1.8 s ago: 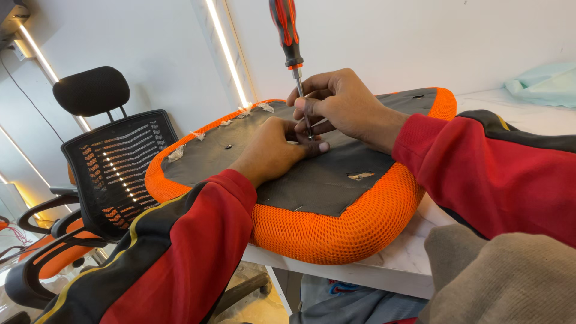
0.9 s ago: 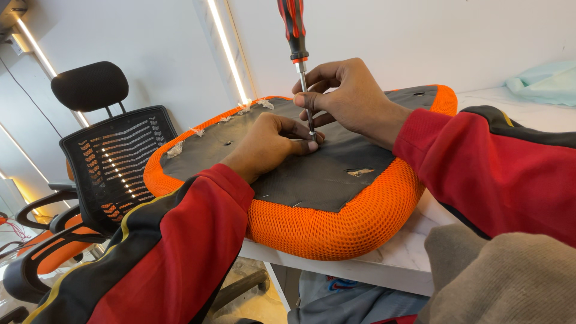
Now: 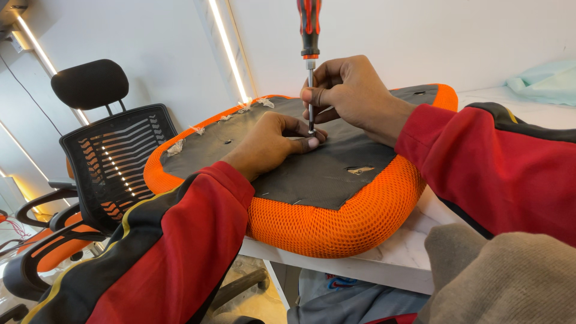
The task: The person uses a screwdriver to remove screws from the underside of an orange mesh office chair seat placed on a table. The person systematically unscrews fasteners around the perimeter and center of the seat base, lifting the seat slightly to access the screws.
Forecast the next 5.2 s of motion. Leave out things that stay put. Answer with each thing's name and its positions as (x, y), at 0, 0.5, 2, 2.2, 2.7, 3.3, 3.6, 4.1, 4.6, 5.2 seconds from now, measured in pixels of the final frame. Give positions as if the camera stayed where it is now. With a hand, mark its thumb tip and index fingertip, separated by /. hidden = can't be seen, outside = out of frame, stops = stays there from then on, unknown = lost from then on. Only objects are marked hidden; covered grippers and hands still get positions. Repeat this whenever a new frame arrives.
red and black screwdriver: (311, 56) (309, 55) (316, 51) (313, 51) (321, 47) (309, 53) (305, 53) (291, 58) (315, 53) (330, 48)
left hand: (316, 143)/(320, 139) (320, 142)/(311, 144) (316, 144)/(315, 128) (316, 144)/(313, 127) (313, 140)/(315, 127) (315, 143)/(312, 135) (315, 142)/(306, 136) (316, 141)/(308, 134) (312, 135)/(307, 111) (313, 128)/(309, 130)
right hand: (303, 89)/(305, 93) (298, 94)/(297, 93) (309, 80)/(304, 85) (307, 82)/(302, 85) (313, 77)/(308, 81) (304, 88)/(301, 89) (297, 92)/(298, 90) (296, 96)/(300, 95) (307, 90)/(307, 85) (311, 83)/(313, 80)

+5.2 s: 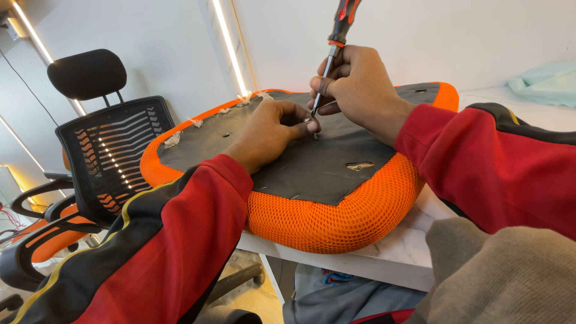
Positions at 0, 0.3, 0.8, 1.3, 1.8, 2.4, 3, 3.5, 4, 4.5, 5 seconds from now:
red and black screwdriver: (336, 43) (346, 41) (353, 55) (393, 48) (331, 45) (328, 34) (331, 44) (325, 45) (374, 56) (366, 48) (360, 47)
orange mesh chair seat: (309, 161) (309, 161) (312, 157) (312, 156) (313, 155) (312, 156) (312, 156) (312, 156) (312, 156) (311, 154) (312, 148)
small silver screw: (311, 124) (297, 110) (286, 112) (291, 115) (313, 127) (313, 127) (315, 128) (316, 126) (305, 111) (310, 141) (306, 121)
left hand: (316, 125)/(313, 127) (293, 98)/(298, 103) (279, 100)/(287, 101) (291, 104)/(293, 107) (318, 129)/(316, 118) (313, 129)/(314, 110) (314, 134)/(316, 97) (314, 123)/(320, 98) (304, 111)/(309, 95) (315, 142)/(315, 129) (314, 125)/(314, 114)
right hand: (315, 79)/(317, 76) (324, 72)/(326, 73) (336, 81)/(336, 84) (378, 78)/(378, 78) (320, 81)/(319, 79) (311, 73)/(310, 69) (317, 81)/(315, 78) (314, 78)/(314, 76) (350, 70)/(345, 74) (345, 69)/(343, 73) (341, 71)/(341, 74)

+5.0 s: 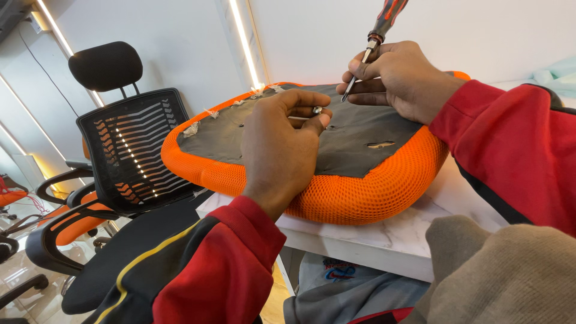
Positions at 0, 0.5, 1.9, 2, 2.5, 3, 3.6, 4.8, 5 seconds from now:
red and black screwdriver: (374, 38) (382, 38) (408, 6) (399, 10) (392, 10) (387, 14) (381, 16) (383, 20) (374, 21)
orange mesh chair seat: (322, 140) (292, 132) (295, 127) stops
small silver screw: (319, 112) (343, 95) (387, 105) (389, 104) (390, 105) (389, 109) stops
left hand: (326, 116)/(327, 105) (347, 99)/(346, 87) (387, 106)/(366, 55) (388, 106)/(378, 47) (385, 108)/(398, 74) (389, 92)/(390, 86) (387, 100)/(388, 88) (380, 103)/(393, 87) (381, 103)/(398, 81)
right hand: (354, 63)/(354, 65) (365, 68)/(363, 70) (389, 42)/(388, 45) (385, 48)/(386, 50) (387, 50)/(379, 51) (386, 56)/(380, 58) (382, 56)/(376, 61) (383, 56)/(376, 52) (380, 63)/(377, 53)

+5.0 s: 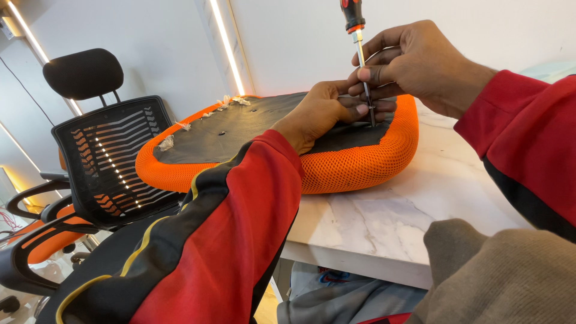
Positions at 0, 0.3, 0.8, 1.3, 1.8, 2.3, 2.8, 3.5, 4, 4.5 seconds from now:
red and black screwdriver: (356, 29) (362, 28) (353, 29) (363, 27) (370, 28) (356, 32) (347, 35) (361, 31) (350, 36) (346, 38)
left hand: (365, 108)/(380, 87) (376, 118)/(378, 90) (372, 121)/(372, 91) (376, 120)/(377, 91) (371, 121)/(372, 83) (372, 121)/(375, 88) (373, 119)/(375, 91) (330, 95)/(339, 72) (334, 89)/(343, 74) (335, 89)/(345, 73)
right hand: (363, 70)/(359, 60) (361, 75)/(360, 60) (358, 72)/(358, 67) (359, 71)/(360, 60) (364, 71)/(368, 65) (359, 68)/(356, 61) (354, 73)/(347, 69) (355, 74)/(351, 73) (358, 72)/(349, 66) (356, 80)/(358, 75)

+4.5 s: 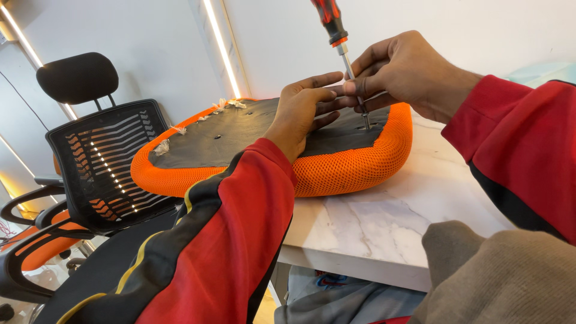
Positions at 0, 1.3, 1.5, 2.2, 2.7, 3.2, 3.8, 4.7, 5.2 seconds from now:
red and black screwdriver: (339, 42) (354, 39) (354, 40) (350, 43) (351, 43) (355, 43) (355, 45) (355, 47) (348, 50)
left hand: (330, 93)/(340, 77) (331, 93)/(341, 81) (331, 93)/(341, 80) (331, 92)/(341, 80) (333, 93)/(341, 83) (331, 93)/(343, 83) (331, 92)/(343, 84) (332, 91)/(344, 81) (344, 95)/(334, 94)

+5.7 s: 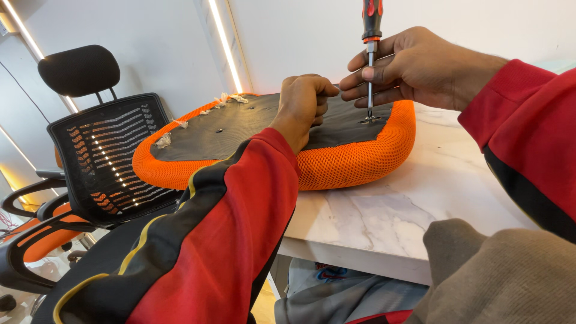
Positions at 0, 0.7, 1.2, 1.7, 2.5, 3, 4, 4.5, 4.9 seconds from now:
red and black screwdriver: (371, 40) (363, 43) (368, 42) (361, 45) (367, 45) (354, 48) (360, 46) stops
left hand: (330, 87)/(318, 93) (333, 99)/(334, 84) (341, 99)/(343, 87) (345, 93)/(344, 88) (346, 91)/(346, 88) (340, 88)/(344, 87) (341, 89)/(344, 86) (344, 90)/(345, 86) (360, 70)/(358, 69)
right hand: (363, 68)/(353, 66) (361, 74)/(352, 72) (367, 78)/(364, 73) (361, 74)/(360, 72) (361, 79)/(362, 75) (359, 72)/(352, 69) (359, 77)/(351, 76) (361, 87)/(354, 88) (362, 95)/(353, 87)

